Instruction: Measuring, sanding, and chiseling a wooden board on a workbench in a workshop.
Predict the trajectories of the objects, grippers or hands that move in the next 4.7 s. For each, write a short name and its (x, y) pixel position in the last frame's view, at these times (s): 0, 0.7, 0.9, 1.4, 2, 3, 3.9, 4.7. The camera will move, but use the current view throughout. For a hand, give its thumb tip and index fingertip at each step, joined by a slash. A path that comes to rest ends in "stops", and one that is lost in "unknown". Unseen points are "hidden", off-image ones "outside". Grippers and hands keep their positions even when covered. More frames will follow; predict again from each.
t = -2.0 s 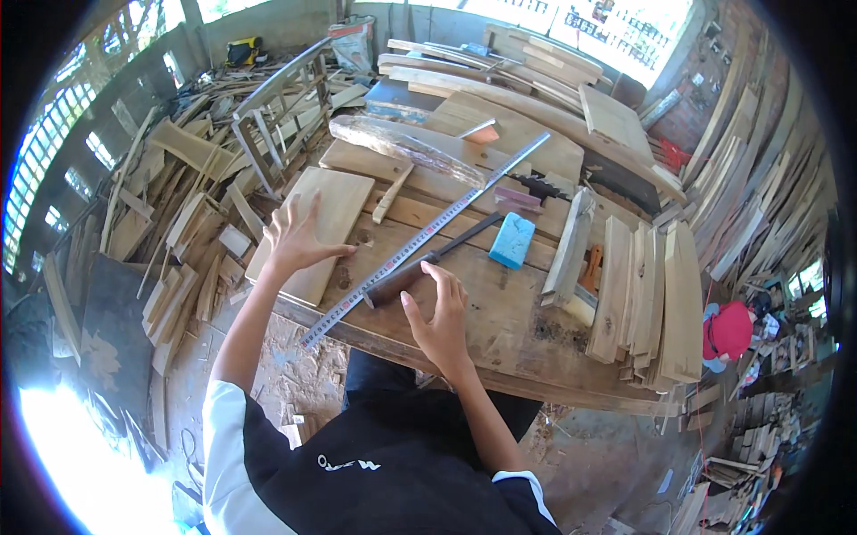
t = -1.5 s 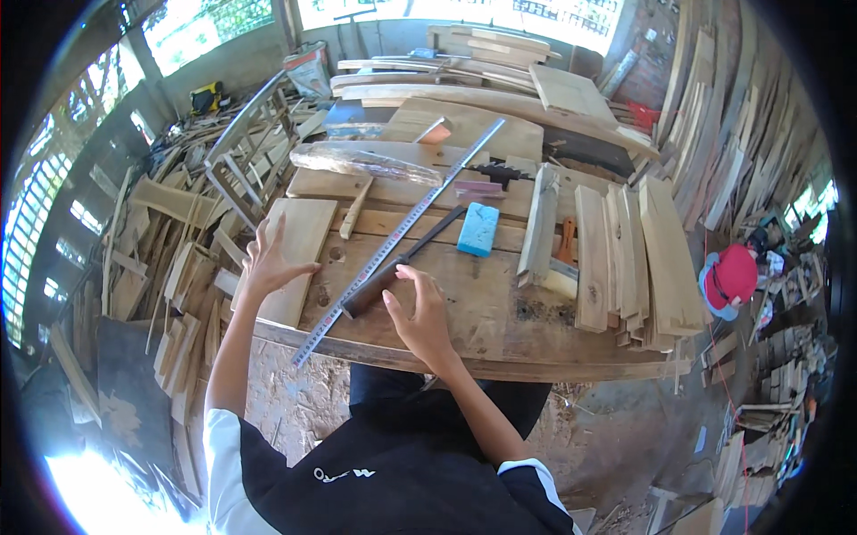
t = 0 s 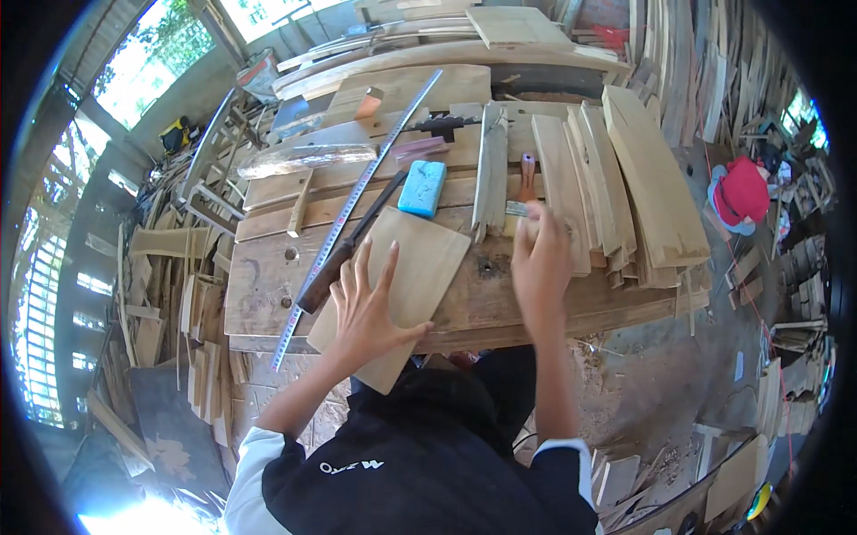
orange-handled paintbrush: (525, 198) (538, 199) (539, 188) (450, 250) (403, 302) (401, 252) (423, 292) (366, 308)
left hand: (427, 332)/(397, 246) (359, 324)/(342, 303) (352, 330)/(341, 316) (359, 349)/(356, 344) (346, 352)/(342, 349) (346, 334)/(342, 328) (334, 329)/(330, 323) (321, 329)/(315, 319)
right hand: (521, 226)/(533, 213) (527, 206)/(550, 183) (537, 193)/(555, 190) (454, 258)/(458, 244) (399, 310)/(399, 293) (407, 253)/(404, 233) (434, 290)/(429, 268) (374, 300)/(371, 288)

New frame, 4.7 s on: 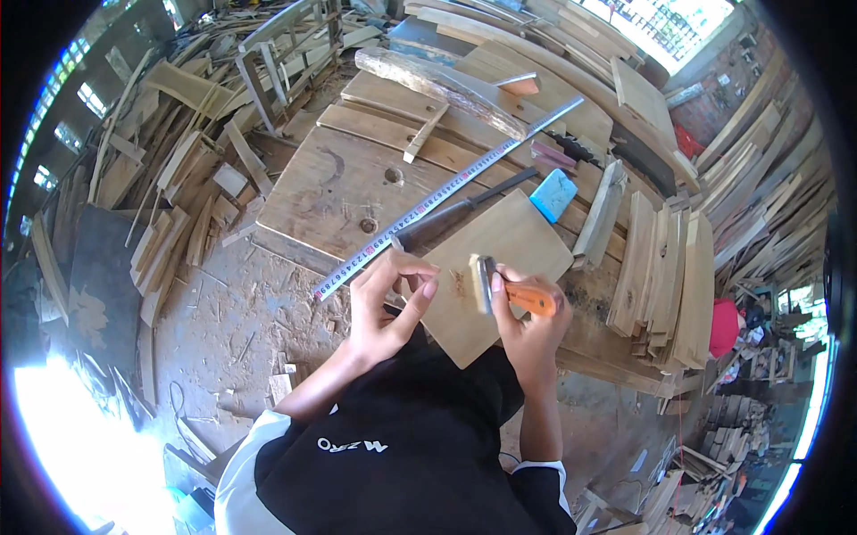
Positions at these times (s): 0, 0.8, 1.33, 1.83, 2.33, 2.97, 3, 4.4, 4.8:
rectangular wooden board: (485, 274) (485, 274) (469, 273) (486, 268) (529, 262) (529, 262) (529, 262) (523, 284) (524, 286)
orange-handled paintbrush: (503, 289) (458, 282) (307, 308) (440, 287) (543, 368) (529, 326) (529, 307) (515, 276) (557, 239)
left hand: (431, 284)/(432, 272) (466, 291)/(456, 275) (319, 311)/(314, 303) (449, 290)/(446, 277) (537, 377)/(544, 360) (559, 293)/(557, 282) (558, 290)/(556, 279) (536, 251)/(531, 240) (570, 250)/(570, 241)
right hand: (497, 281)/(504, 269) (467, 343)/(507, 296) (432, 347)/(476, 293) (425, 352)/(490, 297) (562, 356)/(598, 350) (589, 382)/(598, 374) (586, 381)/(592, 373) (537, 358)/(529, 374) (534, 359)/(529, 356)

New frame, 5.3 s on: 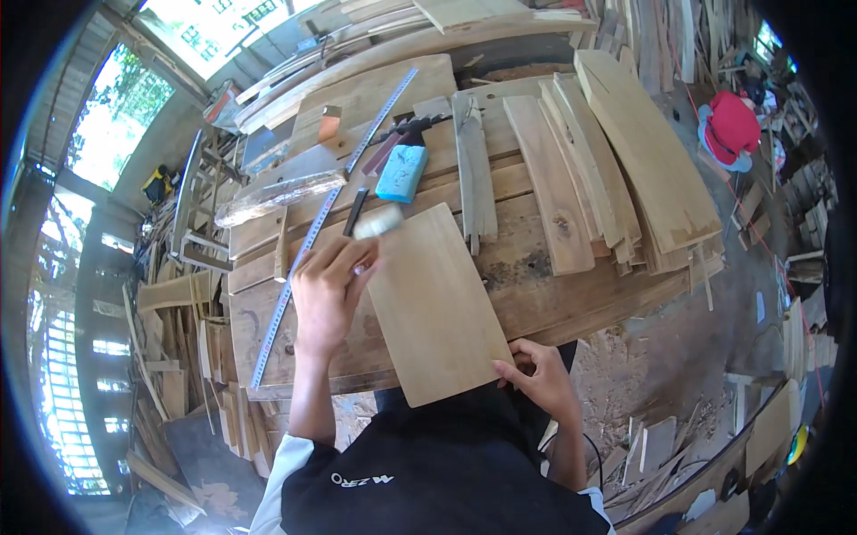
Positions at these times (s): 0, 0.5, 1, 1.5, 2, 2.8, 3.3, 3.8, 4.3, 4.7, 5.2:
rectangular wooden board: (433, 304) (432, 304) (419, 306) (421, 310) (409, 312) (409, 312) (409, 312) (420, 315) stops
orange-handled paintbrush: (367, 241) (384, 273) (342, 262) (310, 276) stops
long chisel with dark wooden handle: (349, 225) (349, 225) (349, 225) (349, 225) (331, 278) (401, 381) (302, 384) (299, 372) (304, 362) (305, 356) (294, 351)
left hand: (383, 267)/(375, 253) (362, 286)/(363, 272) (329, 296)/(325, 279) (301, 314)/(302, 302) (345, 313)/(335, 304) (399, 467)/(384, 401) (357, 461)/(345, 439) (332, 460)/(341, 435) (339, 460)/(346, 430) (342, 450)/(346, 425) (323, 441)/(333, 430)
right hand: (495, 365)/(498, 360) (499, 357)/(502, 360) (471, 379)/(477, 381) (465, 389)/(484, 398) (441, 352)/(458, 346) (466, 253)/(467, 279) (388, 233)/(405, 275) (376, 221)/(391, 220) (378, 226)/(397, 226) stops

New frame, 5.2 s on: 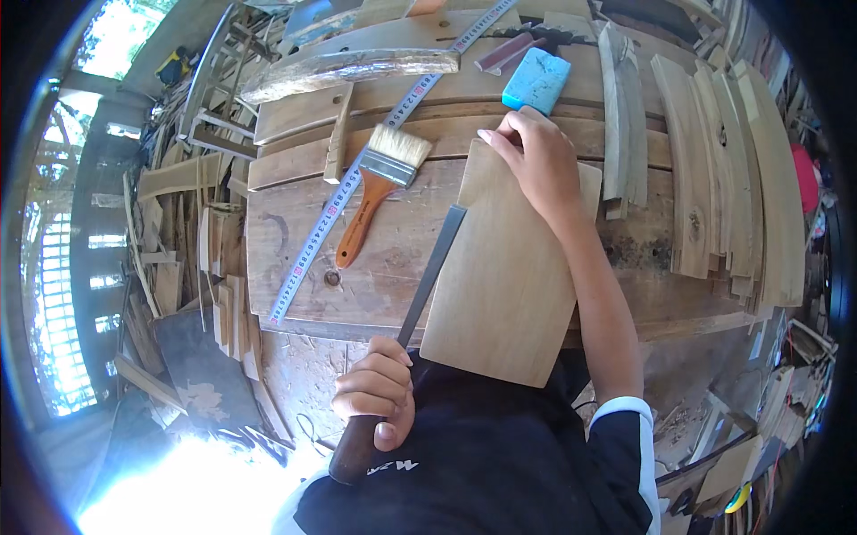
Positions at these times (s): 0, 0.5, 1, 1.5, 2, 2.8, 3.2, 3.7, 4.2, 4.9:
long chisel with dark wooden handle: (400, 342) (408, 325) (409, 323) (404, 330) (418, 299) (424, 299) (427, 282) (433, 283) (464, 287) (476, 354)
left hand: (391, 433)/(396, 410) (404, 415)/(405, 395) (405, 408)/(401, 394) (399, 408)/(396, 399) (417, 381)/(413, 374) (427, 371)/(416, 366) (423, 360)/(412, 357) (451, 351)/(436, 352) (506, 362)/(473, 297) (454, 406)/(469, 313)
right hand: (484, 133)/(508, 144) (482, 132)/(507, 142) (484, 132)/(507, 140) (489, 126)/(513, 136) (491, 125)/(516, 132) (491, 123)/(513, 132) (495, 122)/(517, 131) (496, 115)/(516, 134) (473, 208)/(464, 218) (454, 285)/(474, 302)

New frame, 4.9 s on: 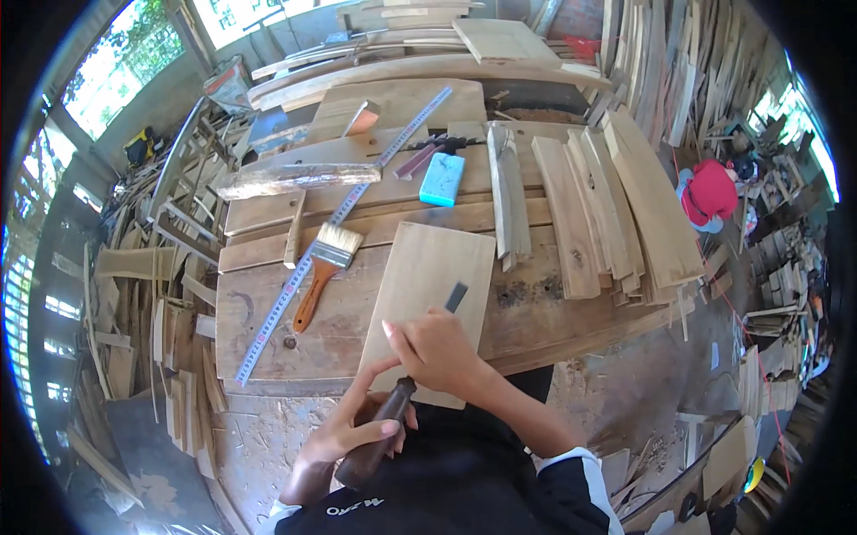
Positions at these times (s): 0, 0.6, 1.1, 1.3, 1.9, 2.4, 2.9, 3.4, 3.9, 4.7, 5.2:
long chisel with dark wooden handle: (407, 383) (358, 395) (372, 376) (379, 361) (293, 347) (244, 328) (324, 419) (341, 415) (343, 412) stops
left hand: (393, 416)/(399, 355) (374, 397)/(352, 351) (378, 372)/(376, 333) (384, 360)/(376, 320) (271, 344)/(302, 322) (230, 323)/(183, 268) (336, 393)/(337, 355) (352, 392)/(352, 357) stops
right hand: (384, 332)/(402, 349) (398, 197)/(397, 201) (397, 205)/(390, 203) (394, 209)/(389, 208) (390, 215)/(391, 215) (388, 214)/(391, 212) (390, 214)/(391, 214) (384, 234)/(393, 227) (394, 234)/(394, 228) stops

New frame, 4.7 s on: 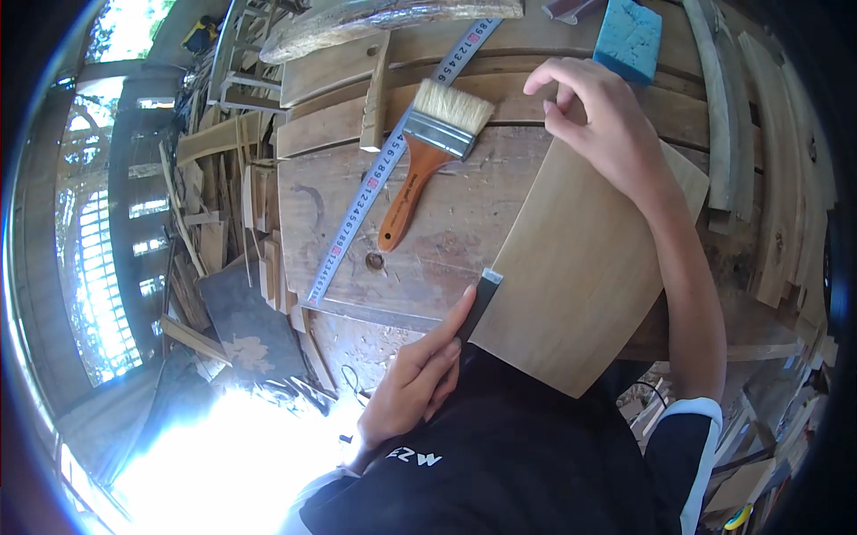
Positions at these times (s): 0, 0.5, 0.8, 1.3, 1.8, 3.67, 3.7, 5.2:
rectangular wooden board: (589, 258) (590, 257) (588, 257) (590, 253) (583, 256) (584, 235) (585, 236) (593, 235)
long chisel with dark wooden handle: (441, 361) (443, 362) (443, 366) (446, 364) (454, 334) (456, 319) (456, 319) (444, 327)
left hand: (454, 345)/(466, 290) (454, 344)/(470, 289) (453, 346)/(469, 294) (459, 340)/(473, 285) (470, 309)/(480, 253) (471, 287)/(480, 232) (470, 286)/(478, 232) (462, 280)/(468, 225)
right hand: (547, 106)/(543, 87) (552, 103)/(544, 89) (548, 99)/(538, 87) (555, 94)/(548, 85) (528, 121)/(532, 96) (509, 234)/(527, 179) (509, 234)/(526, 179) (616, 41)/(541, 46)

